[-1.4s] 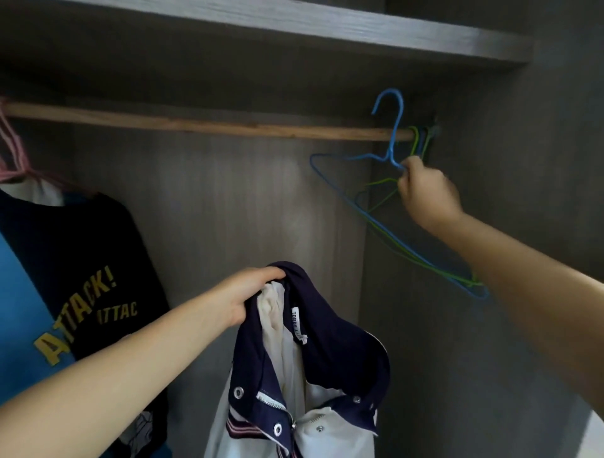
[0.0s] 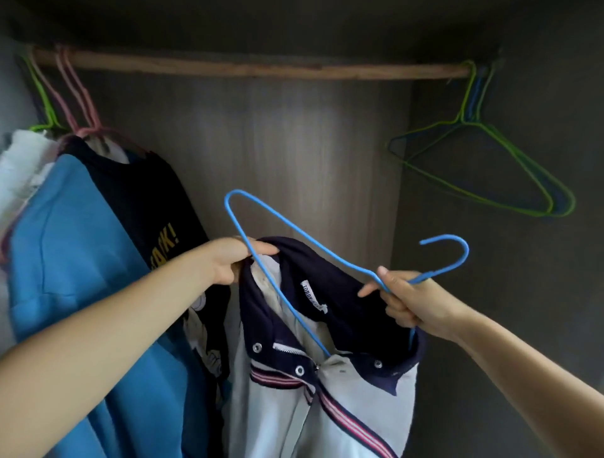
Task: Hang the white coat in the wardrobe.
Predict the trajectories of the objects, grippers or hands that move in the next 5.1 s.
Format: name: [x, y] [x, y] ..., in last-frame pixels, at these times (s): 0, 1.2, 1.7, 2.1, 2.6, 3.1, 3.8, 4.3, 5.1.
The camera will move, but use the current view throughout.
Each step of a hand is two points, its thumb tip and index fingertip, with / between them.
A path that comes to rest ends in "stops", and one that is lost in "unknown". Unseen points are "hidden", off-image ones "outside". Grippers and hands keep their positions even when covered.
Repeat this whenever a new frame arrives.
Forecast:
white coat with navy collar: [326, 387] [342, 359] [375, 387] [389, 412] [358, 353] [203, 271] [158, 278] [175, 268] hidden
blue wire hanger: [373, 279] [382, 300] [418, 336] [423, 353] [342, 237] [174, 126] [96, 108] [128, 132] hidden
left hand: [276, 256]/[276, 258] [274, 245]/[284, 247] [313, 276]/[323, 272] [364, 272]/[373, 273] [357, 275]/[350, 300] [191, 185]/[168, 193] [99, 186]/[97, 150] [317, 244]/[320, 237] outside
right hand: [378, 266]/[359, 292] [387, 299]/[378, 325] [430, 337]/[423, 364] [411, 363]/[424, 391] [331, 247]/[334, 241] [174, 140]/[164, 136] [111, 127]/[125, 144] [336, 241]/[338, 218] unknown

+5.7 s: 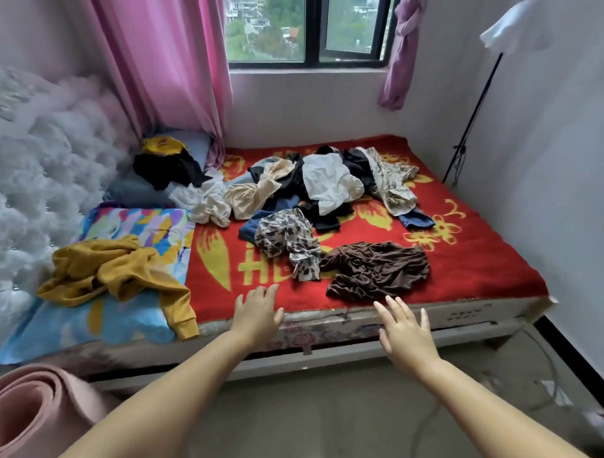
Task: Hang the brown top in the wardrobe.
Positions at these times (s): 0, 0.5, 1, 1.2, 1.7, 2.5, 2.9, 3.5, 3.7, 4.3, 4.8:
brown top: [377, 269] [377, 269] [377, 269] [374, 271] [372, 256] [330, 203] [246, 260] outside outside hidden hidden
left hand: [283, 306]/[276, 281] [345, 263]/[344, 252] [357, 262]/[355, 254] [352, 268]/[350, 252] [344, 241]/[345, 239] [289, 235]/[290, 229] [144, 357]/[159, 338] unknown
right hand: [381, 327]/[376, 300] [414, 291]/[412, 276] [404, 274]/[411, 268] [402, 267]/[417, 259] [405, 248]/[406, 242] [346, 147]/[338, 143] [251, 125]/[225, 119] unknown

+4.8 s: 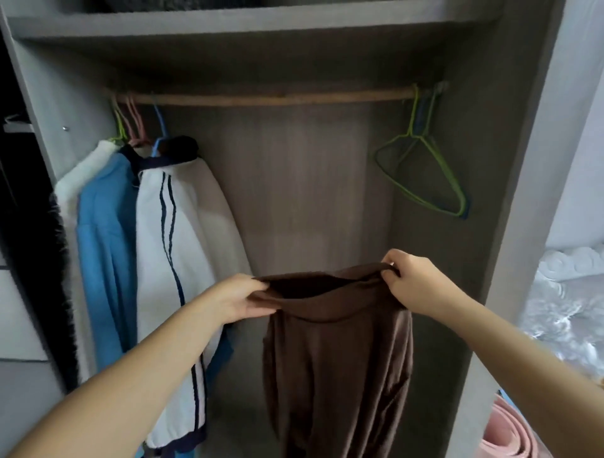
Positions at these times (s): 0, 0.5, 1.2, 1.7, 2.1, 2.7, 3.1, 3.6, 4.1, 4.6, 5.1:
brown top: [338, 364] [326, 330] [314, 286] [294, 315] [258, 326] [272, 360] [294, 361] [246, 283] [197, 242] [197, 235] [197, 255]
green wire hanger: [412, 140] [412, 140] [408, 133] [363, 196] [320, 213] [272, 273] [283, 260] [213, 163] [165, 104] [165, 129] [160, 133]
left hand: [267, 291]/[273, 291] [331, 226]/[332, 237] [319, 211]/[320, 216] [292, 246]/[297, 246] [260, 234]/[263, 240] [216, 254]/[218, 249] [269, 255]/[275, 257] [249, 221]/[244, 194] [176, 158]/[165, 134] [146, 186]/[146, 151] [176, 183]/[181, 162]
right hand: [384, 267]/[381, 273] [398, 265]/[380, 268] [433, 143]/[432, 137] [366, 180]/[356, 190] [343, 180]/[318, 188] [274, 273]/[273, 296] [285, 276]/[275, 282] [230, 186]/[224, 185] [173, 128]/[173, 138] [159, 143]/[170, 150] [220, 166]/[228, 159]

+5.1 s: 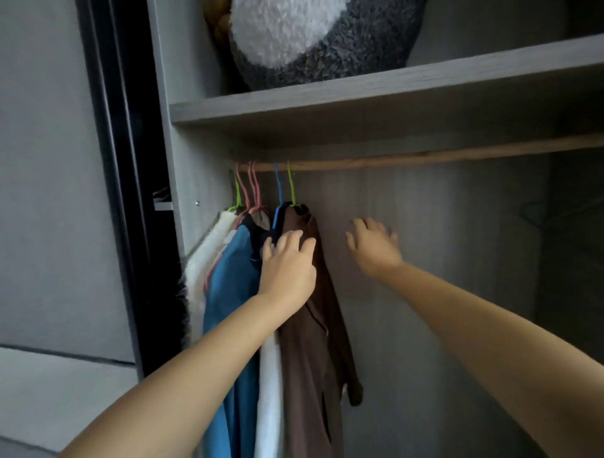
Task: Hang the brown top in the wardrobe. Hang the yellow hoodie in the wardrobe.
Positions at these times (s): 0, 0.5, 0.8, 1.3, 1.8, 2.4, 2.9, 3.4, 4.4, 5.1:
left hand: [308, 257]/[312, 232] outside outside unknown
right hand: [349, 233]/[353, 224] outside unknown

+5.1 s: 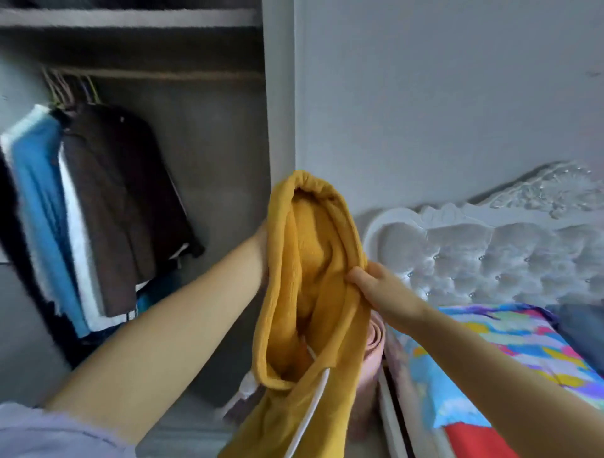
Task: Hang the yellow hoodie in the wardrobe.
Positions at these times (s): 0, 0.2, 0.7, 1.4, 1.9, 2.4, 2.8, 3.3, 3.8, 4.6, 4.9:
yellow hoodie: [311, 330] [289, 348] [228, 348] [152, 291] [195, 218] [211, 199] [199, 217] [171, 245] [180, 252] [197, 223] [154, 188]
blue wire hanger: hidden hidden hidden [275, 105] [275, 105] [280, 103] [231, 110] [181, 161] [167, 197] [181, 160] [133, 113]
left hand: [300, 203]/[316, 209] [248, 273]/[269, 292] [201, 349]/[205, 352] [146, 221]/[144, 228] [193, 165]/[193, 171] [205, 154]/[207, 158] [197, 176]/[196, 181] [183, 194]/[178, 198] [178, 179]/[181, 183] [190, 184]/[194, 198] [158, 146]/[165, 147]
right hand: [344, 273]/[338, 283] [325, 271]/[318, 275] [190, 252]/[204, 251] [208, 228]/[215, 226] [252, 128]/[259, 126] [290, 108]/[297, 104] [241, 124]/[244, 125] [204, 148]/[188, 145] [178, 200]/[171, 199] [197, 172]/[190, 167] [159, 129]/[148, 130]

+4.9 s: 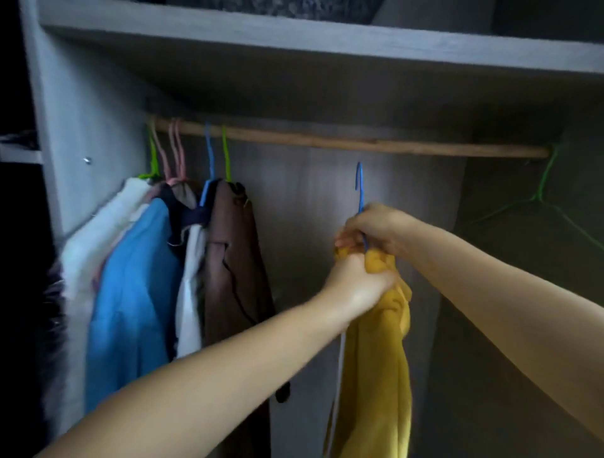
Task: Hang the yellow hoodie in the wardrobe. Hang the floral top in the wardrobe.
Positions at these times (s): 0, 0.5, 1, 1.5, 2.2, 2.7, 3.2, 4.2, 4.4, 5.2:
yellow hoodie: [373, 364] [261, 300] [222, 307] [235, 284] hidden hidden hidden hidden hidden hidden
blue wire hanger: [361, 212] [248, 168] [205, 180] [222, 187] hidden hidden hidden hidden hidden hidden
left hand: [394, 275]/[392, 274] [262, 217]/[246, 210] [203, 213]/[206, 199] [388, 285]/[397, 255] unknown
right hand: [348, 232]/[345, 237] [242, 192]/[246, 199] [206, 191]/[215, 189] [446, 302]/[445, 266] unknown

